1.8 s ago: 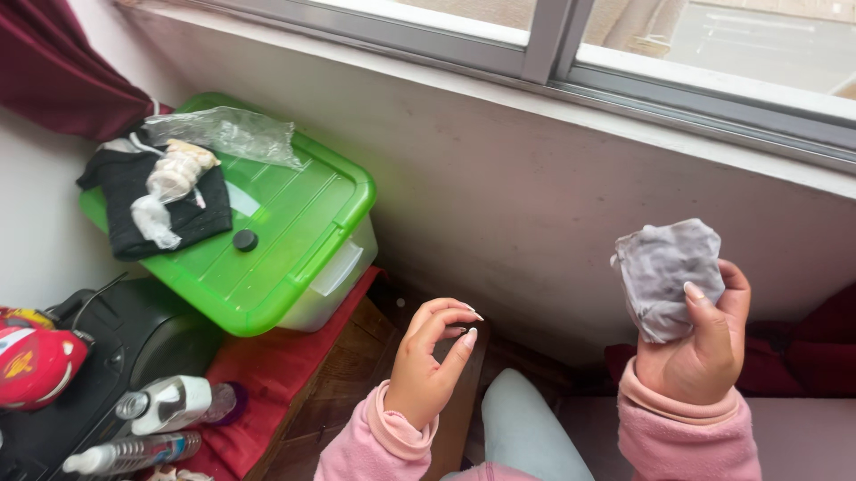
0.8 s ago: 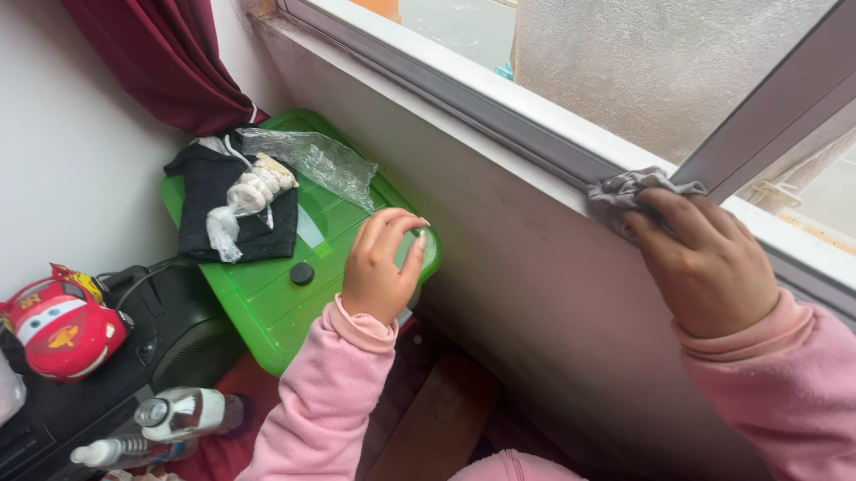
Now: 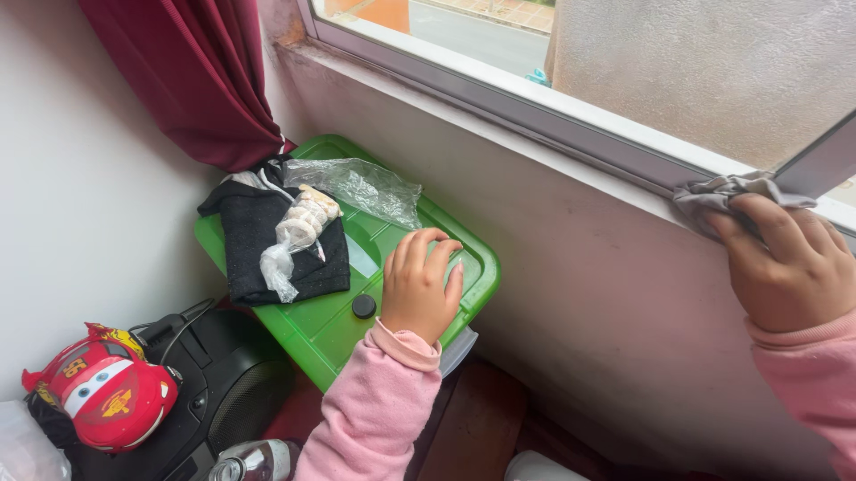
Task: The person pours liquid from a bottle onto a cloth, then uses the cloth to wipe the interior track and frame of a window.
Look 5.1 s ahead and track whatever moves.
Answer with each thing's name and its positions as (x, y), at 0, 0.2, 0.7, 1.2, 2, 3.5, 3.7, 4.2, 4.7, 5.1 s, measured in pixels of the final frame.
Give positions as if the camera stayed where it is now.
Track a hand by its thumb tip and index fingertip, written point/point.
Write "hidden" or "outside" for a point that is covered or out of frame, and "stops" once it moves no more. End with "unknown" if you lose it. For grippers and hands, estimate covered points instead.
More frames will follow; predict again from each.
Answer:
gray cleaning cloth: (733, 200) (591, 136) (347, 11) (556, 111) outside (760, 175) (777, 204) (782, 300) (813, 188) (669, 139)
left hand: (457, 267)/(455, 249) (444, 242)/(438, 222) (428, 237)/(423, 219) (432, 241)/(427, 227) (420, 242)/(415, 232) (439, 249)/(436, 242) (440, 248)/(437, 241) (443, 251)/(440, 246) stops
right hand: (717, 219)/(713, 210) (588, 166)/(575, 153) (346, 49)/(341, 25) (562, 140)/(547, 130) (333, 39)/(336, 32) (768, 205)/(750, 180) (786, 230)/(769, 206) (844, 304)/(825, 261) (763, 208)/(762, 190) (642, 157)/(631, 146)

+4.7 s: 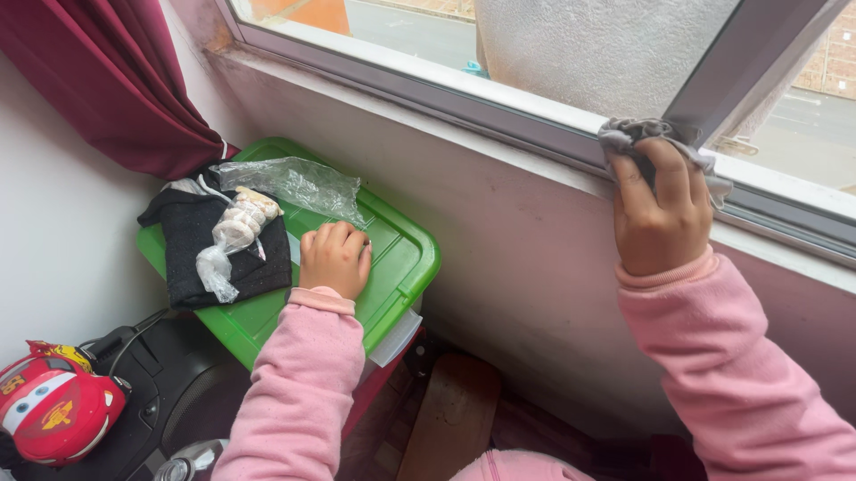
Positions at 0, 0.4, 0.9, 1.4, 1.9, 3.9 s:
gray cleaning cloth: (655, 144) (537, 114) (310, 26) (258, 29) (378, 55) outside
left hand: (369, 247)/(366, 241) (372, 248)/(368, 243) (362, 239)/(357, 233) (349, 234)/(343, 232) (356, 232)/(351, 233) (587, 197)/(584, 190)
right hand: (622, 168)/(616, 151) (519, 133)/(507, 124) (306, 57)/(306, 53) (263, 53)/(268, 47) (371, 85)/(372, 84) (796, 5)/outside

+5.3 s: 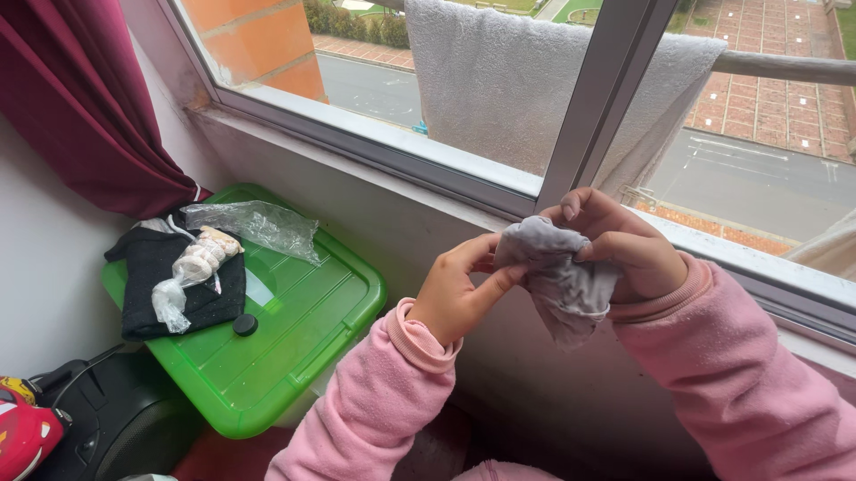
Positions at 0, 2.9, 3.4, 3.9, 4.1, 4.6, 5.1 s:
gray cleaning cloth: (559, 274) (574, 159) (585, 129) (600, 92) (565, 194) (605, 78) outside
left hand: (524, 274)/(522, 244) (513, 216)/(512, 210) (526, 192)/(524, 188) (535, 201)/(534, 194) (532, 206)/(531, 197) (521, 203)/(521, 200) (525, 209)/(524, 204)
right hand: (590, 258)/(569, 218) (567, 186)/(555, 168) outside (571, 117)/(584, 88) (550, 223)/(557, 191) unknown

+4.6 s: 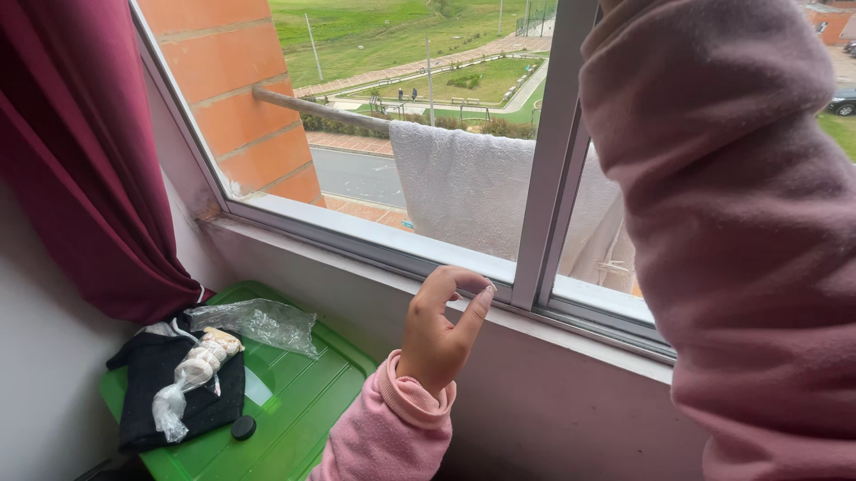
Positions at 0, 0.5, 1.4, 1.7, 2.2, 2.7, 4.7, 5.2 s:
gray cleaning cloth: (543, 189) (564, 54) (530, 367) (544, 364) (591, 377) (550, 241) hidden (605, 10)
left hand: (486, 293)/(486, 289) (492, 296)/(491, 291) (520, 342)/(520, 314) (526, 350)/(519, 334) (548, 350)/(541, 333) (504, 335)/(499, 326) (499, 272)/(496, 268) (513, 295)/(511, 289)

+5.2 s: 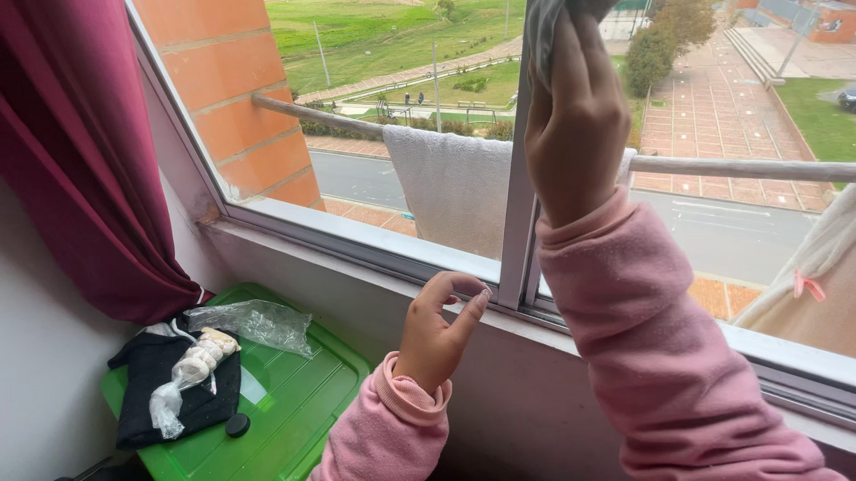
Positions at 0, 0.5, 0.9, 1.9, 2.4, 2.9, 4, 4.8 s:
gray cleaning cloth: (555, 29) (535, 285) (612, 307) (850, 397) (599, 306) (773, 362) (600, 306) (843, 377)
left hand: (483, 295)/(482, 290) (496, 343)/(498, 337) (504, 338)/(503, 333) (541, 302)/(537, 297) (551, 310)/(547, 307) (565, 307)/(561, 303) (547, 313)/(539, 309) (562, 322)/(558, 322)
right hand: (538, 86)/(554, 39) (540, 320)/(535, 285) (612, 328)/(599, 302) (851, 429)/(842, 406) (562, 316)/(571, 285) (794, 388)/(778, 351) (567, 321)/(569, 294) (827, 393)/(832, 385)

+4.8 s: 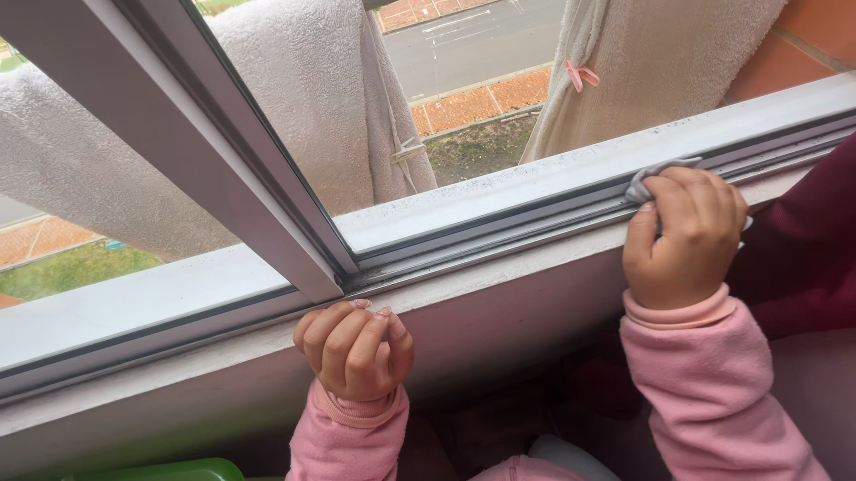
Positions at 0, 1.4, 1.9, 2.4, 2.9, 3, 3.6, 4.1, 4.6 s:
gray cleaning cloth: (655, 183) (545, 230) (547, 335) (623, 434) outside outside (560, 413) (762, 295) (598, 242)
left hand: (387, 308)/(383, 315) (388, 308)/(385, 316) (463, 363)/(444, 331) (555, 424)/(566, 399) outside outside (451, 391)/(467, 392) (509, 363)/(507, 352) (305, 315)/(299, 325)
right hand: (650, 208)/(649, 195) (505, 253)/(496, 226) (585, 292)/(552, 266) (651, 376)/(613, 365) (652, 451)/(612, 425) (641, 472)/(612, 446) (624, 372)/(603, 354) (783, 286)/(755, 254) (564, 258)/(536, 240)

